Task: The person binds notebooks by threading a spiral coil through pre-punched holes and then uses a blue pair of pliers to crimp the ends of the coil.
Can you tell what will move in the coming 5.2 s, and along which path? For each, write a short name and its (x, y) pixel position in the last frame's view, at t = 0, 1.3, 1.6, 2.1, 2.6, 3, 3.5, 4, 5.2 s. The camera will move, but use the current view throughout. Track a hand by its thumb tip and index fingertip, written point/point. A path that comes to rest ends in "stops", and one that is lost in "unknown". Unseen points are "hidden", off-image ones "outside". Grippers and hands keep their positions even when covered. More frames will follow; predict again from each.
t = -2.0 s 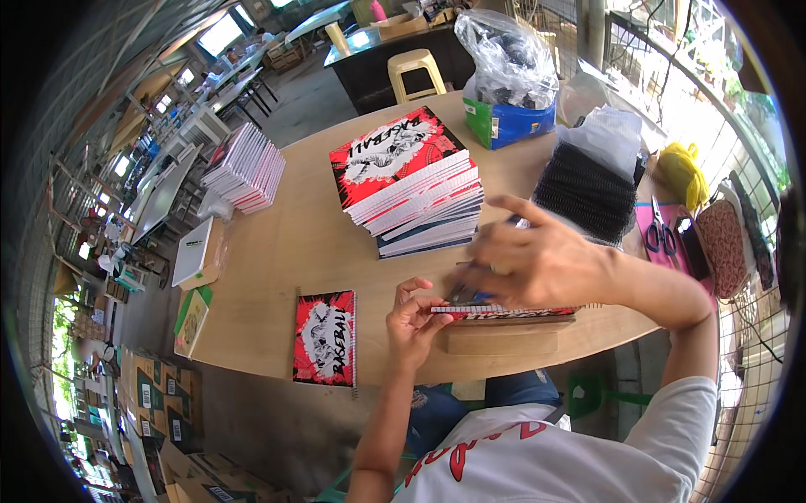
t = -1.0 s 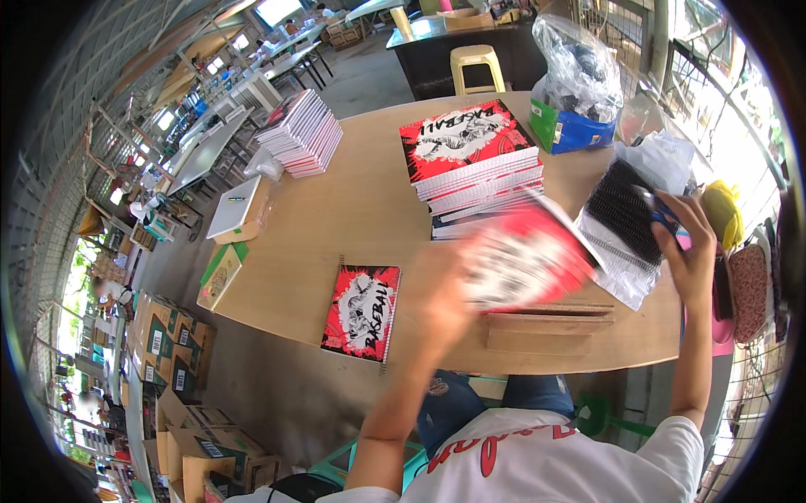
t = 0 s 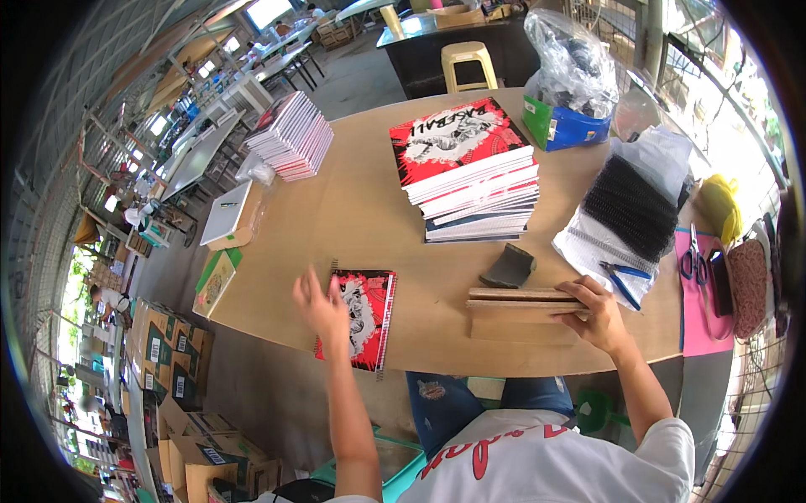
red Baseball notebook: (455, 138) (428, 266) (444, 277) (507, 295) (508, 298) stops
dark green rubber pad: (509, 267) (509, 267) (509, 267) (509, 267) (509, 267) (509, 267) (509, 267) (509, 267) (595, 282)
black spiral coil: hidden hidden hidden hidden (607, 258) (625, 282) (629, 298) (626, 301) (605, 319)
left hand: (330, 278)/(311, 265) (395, 269)/(375, 244) (413, 282)/(393, 255) (548, 315)/(545, 272) (570, 301)/(570, 290) (568, 299)/(569, 293) (570, 299)/(569, 292) (567, 301)/(568, 296) (568, 318)/(560, 302)
right hand: (558, 318)/(561, 285) (488, 270)/(496, 254) (503, 280)/(508, 260) (555, 313)/(560, 284) (582, 254)/(587, 244) (599, 277)/(591, 263) (595, 302)/(591, 291) (583, 314)/(588, 297) (598, 304)/(577, 292)

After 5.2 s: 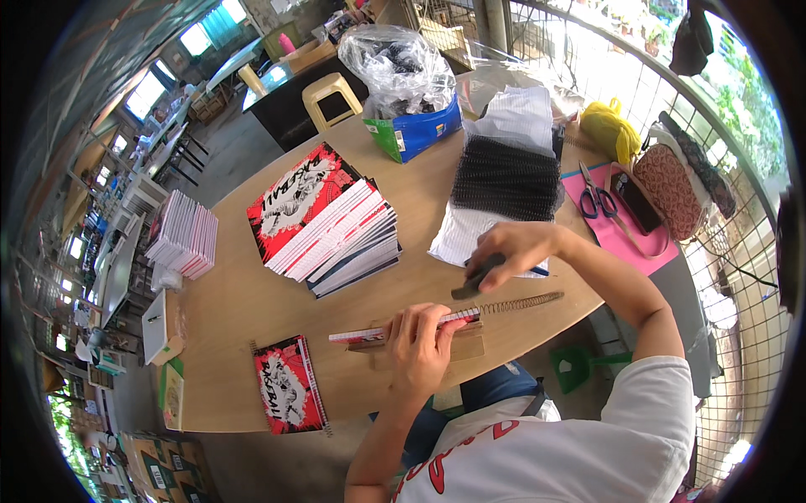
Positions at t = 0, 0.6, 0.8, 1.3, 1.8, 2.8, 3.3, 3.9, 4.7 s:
dark green rubber pad: (477, 277) (461, 279) (459, 286) (447, 291) (469, 288) (416, 307) (409, 306) (398, 298) (384, 293)
black spiral coil: (506, 306) (519, 308) (505, 311) (489, 319) (493, 316) (461, 316) (441, 323) (422, 322) (418, 325)
left hand: (463, 322)/(444, 312) (439, 328)/(402, 310) (427, 330)/(392, 327) (431, 329)/(410, 329) (422, 326)/(401, 324) (396, 328)/(376, 323) (365, 333)/(344, 325) (367, 334)/(348, 326) (361, 339)/(334, 323)
right hand: (488, 297)/(470, 290) (473, 289)/(452, 291) (453, 300)/(443, 290) (476, 271)/(454, 286) (474, 279)/(451, 292) (422, 305)/(422, 298) (408, 305)/(406, 305) (388, 302)/(403, 301) (380, 295)/(388, 287)

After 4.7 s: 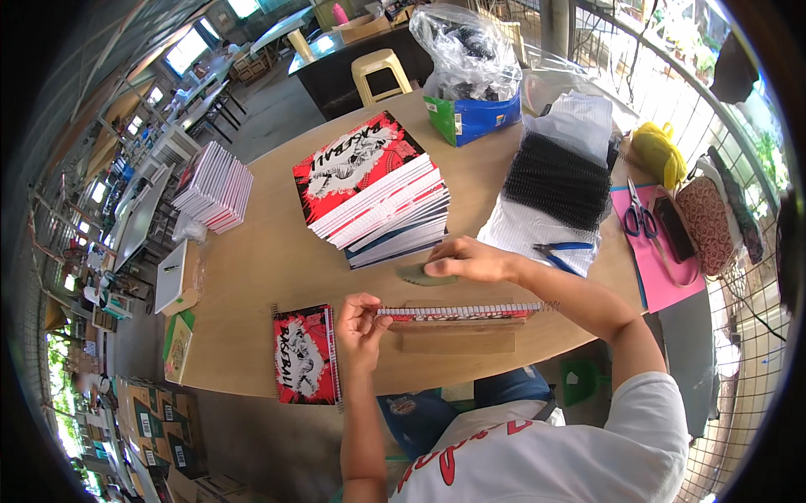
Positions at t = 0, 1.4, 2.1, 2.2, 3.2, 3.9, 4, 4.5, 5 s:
red Baseball notebook: (458, 314) (460, 314) (455, 327) (459, 327) (301, 357) (309, 354) stops
red Baseball notebook: (354, 162) (354, 162) (354, 162) (354, 162) (354, 162) (332, 165) (323, 151) (355, 288) (360, 291)
blue-handled pliers: (559, 253) (466, 274) (375, 279) (391, 277) (541, 253) stops
black spiral coil: (470, 309) (472, 307) (473, 312) (474, 312) (335, 356) stops
left hand: (399, 315)/(373, 295) (404, 310)/(391, 291) (405, 300)/(374, 269) (409, 301)/(379, 271) (332, 298)/(328, 297) (303, 190)/(294, 194) (288, 174)/(272, 173) (323, 292)/(298, 267) (329, 291)/(304, 267)
right hand: (426, 273)/(431, 267) (471, 286)/(448, 254) (416, 307)/(414, 301) (432, 305)/(426, 296) (542, 268)/(542, 241) (490, 322)/(479, 274) (500, 276)/(518, 204) (399, 278)/(399, 265) (406, 281)/(407, 269)

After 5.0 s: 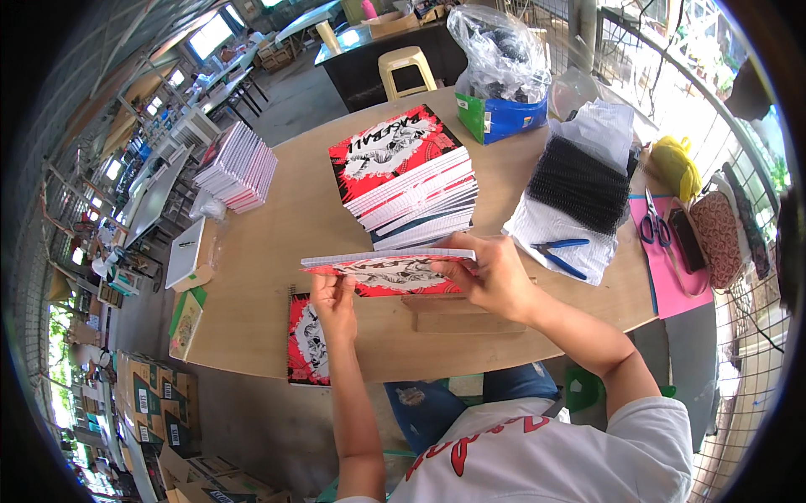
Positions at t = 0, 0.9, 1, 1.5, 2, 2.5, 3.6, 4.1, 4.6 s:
red Baseball notebook: (389, 272) (467, 288) (469, 288) (469, 288) (470, 291) (468, 290) (468, 294) (464, 294) (457, 295)
black spiral coil: hidden hidden (574, 208) (584, 250) (576, 286) (580, 281) (582, 283) (571, 287) (559, 295)
left hand: (352, 274)/(327, 249) (502, 292)/(513, 281) (505, 289)/(513, 277) (518, 293)/(519, 284) (520, 296)/(521, 289) (516, 295)/(520, 287) (516, 299)/(517, 291) (517, 298)/(518, 291) (534, 295)/(529, 291)
right hand: (434, 264)/(435, 254) (555, 209)/(563, 205) (554, 207)/(559, 202) (562, 251)/(551, 238) (547, 302)/(540, 290) (545, 291)/(545, 277) (534, 306)/(538, 285) (533, 308)/(535, 289) (448, 279)/(453, 251)

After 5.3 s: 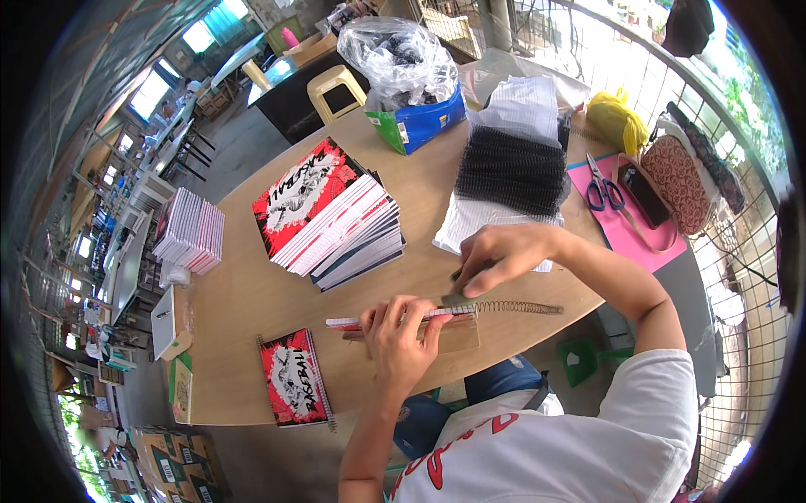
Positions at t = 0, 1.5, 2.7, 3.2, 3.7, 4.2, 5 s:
red Baseball notebook: (403, 318) (409, 318) (428, 315) (426, 311) stops
blue-handled pliers: (483, 247) (483, 247) (483, 247) (483, 247) (483, 247) (431, 252) (368, 287)
dark green rubber pad: (465, 290) (427, 282) (398, 301) (385, 301) (390, 286) stops
black spiral coil: (500, 306) (469, 300) (444, 314) (436, 305) (436, 308) (436, 307) (426, 300)
left hand: (449, 313)/(429, 310) (414, 321)/(375, 316) (381, 316)/(359, 312) (380, 319)/(354, 311) (372, 323)/(356, 314) (376, 317)/(354, 298) (383, 306)/(340, 283)
right hand: (473, 297)/(466, 286) (436, 301)/(438, 279) (401, 300)/(400, 297) (381, 300)/(396, 292) (465, 247)/(468, 230) (452, 267)/(423, 230) (398, 284)/(382, 258)

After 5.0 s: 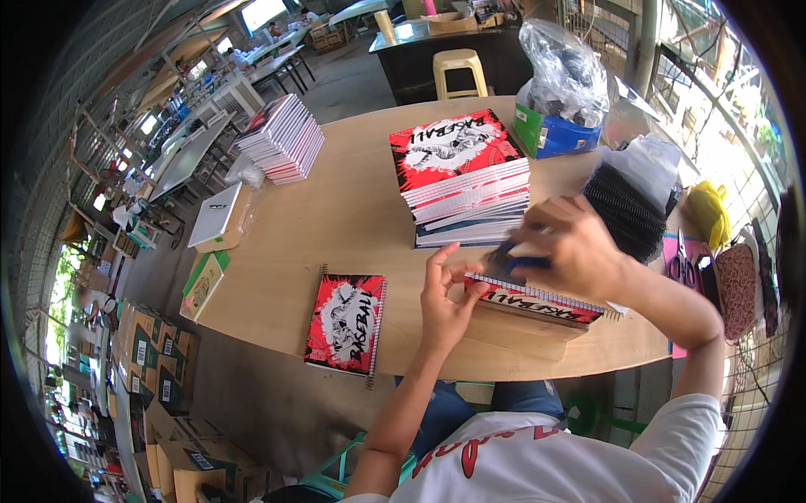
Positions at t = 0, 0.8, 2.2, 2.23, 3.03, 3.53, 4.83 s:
red Baseball notebook: (533, 301) (345, 323) stops
red Baseball notebook: (455, 146) (455, 146) (415, 252) (415, 257) (498, 292) stops
blue-handled pliers: (519, 258) (606, 273) stops
black spiral coil: (544, 293) (378, 329) (400, 325) stops
black spiral coil: hidden hidden hidden hidden (617, 232) (617, 226) (603, 295)
left hand: (488, 284)/(455, 246) (306, 318)/(304, 306) (386, 263)/(373, 245) (388, 268)/(374, 248) (541, 295)/(557, 281) (554, 295)/(557, 286) (553, 295)/(552, 290)
right hand: (525, 268)/(523, 239) (604, 280)/(615, 260) (475, 257)/(477, 235) (476, 260)/(478, 241) (593, 245)/(598, 238) (602, 225)/(601, 215) (573, 300)/(567, 290)

